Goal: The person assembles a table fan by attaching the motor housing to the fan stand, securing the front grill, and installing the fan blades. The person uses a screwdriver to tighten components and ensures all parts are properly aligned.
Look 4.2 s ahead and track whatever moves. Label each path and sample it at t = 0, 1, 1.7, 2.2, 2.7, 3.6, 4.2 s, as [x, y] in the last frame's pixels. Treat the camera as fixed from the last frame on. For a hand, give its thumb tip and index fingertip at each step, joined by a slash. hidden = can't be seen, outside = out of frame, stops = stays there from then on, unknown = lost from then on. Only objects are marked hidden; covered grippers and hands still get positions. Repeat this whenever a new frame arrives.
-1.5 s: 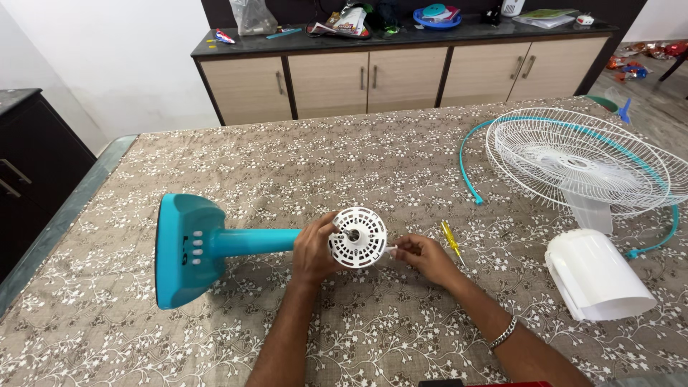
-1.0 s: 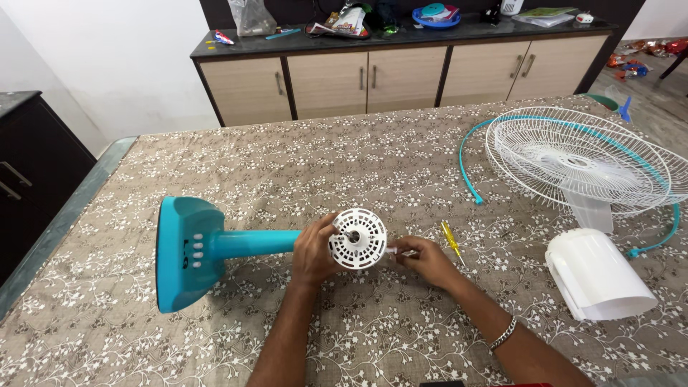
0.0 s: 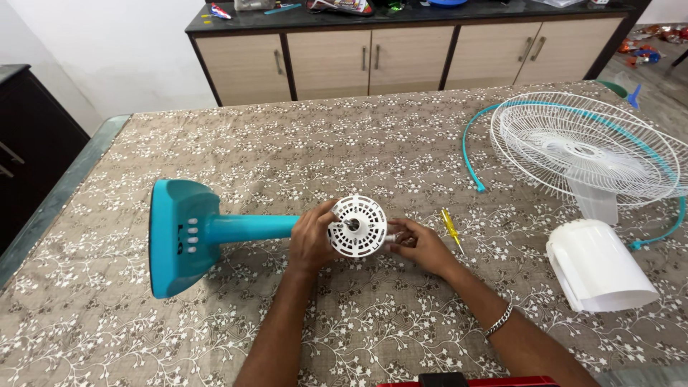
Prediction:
right hand: [392, 245]/[388, 228] [394, 238]/[390, 231] [394, 243]/[390, 235] [394, 245]/[389, 238] [395, 240]/[390, 239] [394, 247]/[391, 240] [420, 223]/[425, 209]

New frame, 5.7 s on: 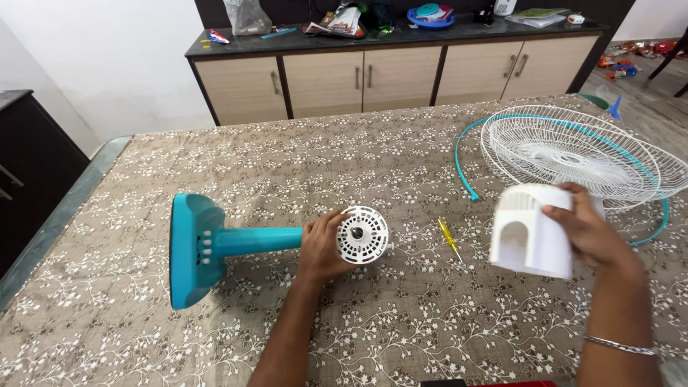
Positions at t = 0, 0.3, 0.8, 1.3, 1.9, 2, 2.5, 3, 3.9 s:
teal fan stand with motor: [263, 240] [252, 239] [249, 244] [254, 244] [250, 240] [251, 240] [269, 235] [286, 237] [282, 233]
white plastic motor housing: [532, 231] [447, 227] [409, 228] [409, 237] [403, 235] [408, 235] [417, 215] [401, 215] [392, 220]
left hand: [367, 267]/[346, 213] [360, 255]/[332, 212] [366, 257]/[336, 225] [372, 255]/[342, 227] [366, 256]/[334, 217] [366, 257]/[338, 219] [370, 244]/[349, 233] [386, 265]/[370, 243] [376, 253]/[368, 229]
right hand: [546, 208]/[560, 186] [464, 199]/[468, 190] [424, 196]/[430, 193] [426, 202]/[414, 209] [426, 208]/[402, 214] [428, 209]/[404, 215] [435, 191]/[406, 192] [421, 197]/[399, 207] [407, 207]/[391, 207]

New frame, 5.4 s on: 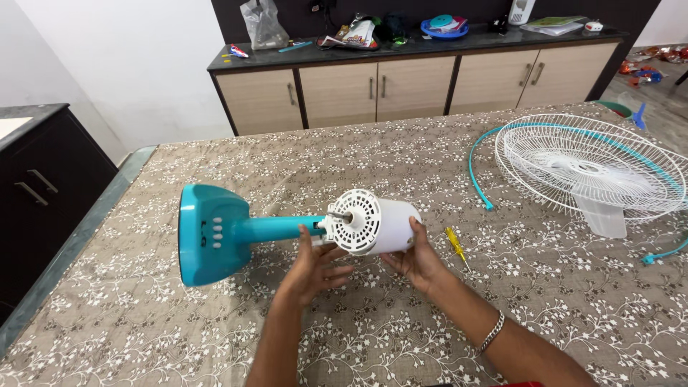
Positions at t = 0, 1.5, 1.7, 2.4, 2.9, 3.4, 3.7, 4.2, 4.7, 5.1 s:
teal fan stand with motor: [282, 228] [285, 246] [284, 246] [282, 245] [283, 245] [281, 246] [283, 233] [283, 226] stops
white plastic motor housing: [391, 226] [385, 236] [384, 237] [382, 240] [382, 240] [382, 238] [383, 236] [378, 233] stops
left hand: [301, 230]/[334, 245] [322, 260]/[335, 255] [323, 260]/[334, 254] [323, 259]/[332, 255] [342, 249]/[340, 248] [365, 250]/[335, 255] [365, 249]/[330, 239] [357, 239]/[334, 231] [357, 237]/[337, 235] [349, 234]/[342, 231]
right hand: [414, 215]/[397, 227] [408, 228]/[408, 215] [408, 228]/[409, 216] [404, 231]/[406, 219] [404, 229]/[408, 221] [404, 226]/[410, 219] [405, 223]/[409, 214] [404, 217]/[403, 210] [410, 211]/[405, 212] [413, 217]/[394, 212]

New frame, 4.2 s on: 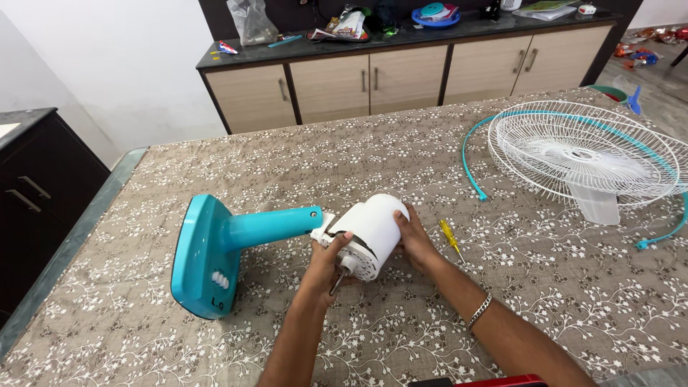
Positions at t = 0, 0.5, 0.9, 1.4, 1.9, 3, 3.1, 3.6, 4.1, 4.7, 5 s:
teal fan stand with motor: [275, 225] [278, 226] [276, 225] [272, 224] [273, 225] [276, 226] [275, 225] [280, 225] [272, 208] [282, 195] [282, 200]
white plastic motor housing: [371, 228] [372, 229] [370, 231] [365, 223] [367, 227] [373, 227] [372, 226] [370, 227] [360, 219] [363, 214] [364, 220]
left hand: [349, 235]/[327, 227] [349, 233]/[330, 231] [340, 230]/[334, 227] [338, 231]/[322, 227] [339, 228]/[329, 227] [335, 229]/[343, 233] [336, 227]/[343, 233] [340, 230]/[331, 229] [314, 216]/[324, 216] [300, 202]/[332, 203] [307, 207]/[334, 208]
right hand: [397, 210]/[396, 204] [403, 205]/[398, 205] [405, 211]/[387, 206] [404, 198]/[394, 189] [406, 198]/[392, 203] [401, 199]/[383, 214] [396, 194]/[378, 218] [398, 199]/[395, 191] [398, 199]/[385, 180] [407, 221]/[396, 168] [401, 246]/[405, 186]

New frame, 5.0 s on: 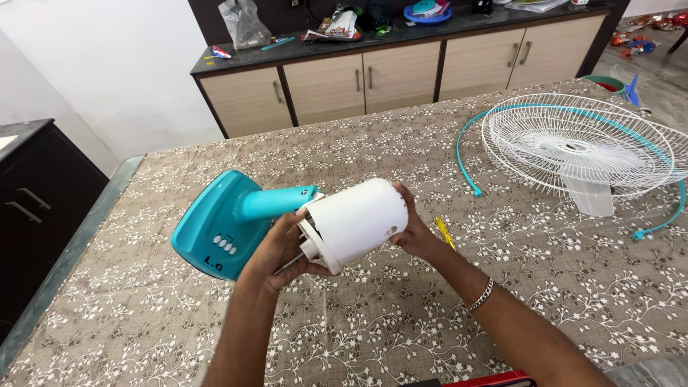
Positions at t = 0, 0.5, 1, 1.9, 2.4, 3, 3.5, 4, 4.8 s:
teal fan stand with motor: [274, 203] [277, 199] [274, 201] [283, 213] [283, 218] [282, 218] [280, 221] [279, 239] [275, 240]
white plastic motor housing: [357, 220] [362, 222] [359, 229] [366, 238] [370, 245] [366, 259] [368, 252] [373, 238] [369, 238]
left hand: [297, 210]/[326, 209] [310, 214]/[329, 214] [311, 224]/[328, 223] [344, 244]/[330, 230] [342, 247]/[330, 235] [343, 257]/[334, 249] [338, 248]/[328, 242] [350, 246]/[337, 244] [335, 272]/[342, 225]
right hand: [394, 245]/[397, 184] [391, 239]/[402, 190] [381, 253]/[396, 202] [393, 214]/[385, 200] [398, 223]/[388, 203] [375, 236]/[365, 226] [352, 292]/[344, 248] [372, 268]/[360, 250] [373, 274]/[366, 249]

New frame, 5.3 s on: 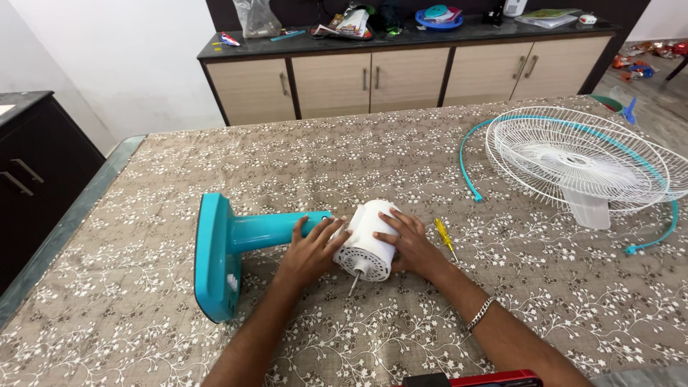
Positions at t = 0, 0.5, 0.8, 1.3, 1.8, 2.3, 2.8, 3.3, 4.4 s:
teal fan stand with motor: [281, 229] [281, 228] [266, 242] [263, 249] stops
white plastic motor housing: [371, 236] [370, 240] [372, 255] stops
left hand: [338, 269]/[349, 231] [335, 272]/[349, 226] [347, 261]/[353, 220] [348, 264]/[345, 207] [314, 246]/[313, 229] [314, 243]/[314, 234] [315, 241]/[316, 233] [316, 243]/[315, 235] [344, 259]/[337, 215]
right hand: [387, 273]/[374, 235] [380, 283]/[377, 228] [394, 242]/[385, 214] [374, 269]/[390, 208] [378, 265]/[387, 218] [379, 266]/[387, 217] [379, 265]/[385, 219] [380, 265]/[384, 219] [371, 277]/[386, 218]

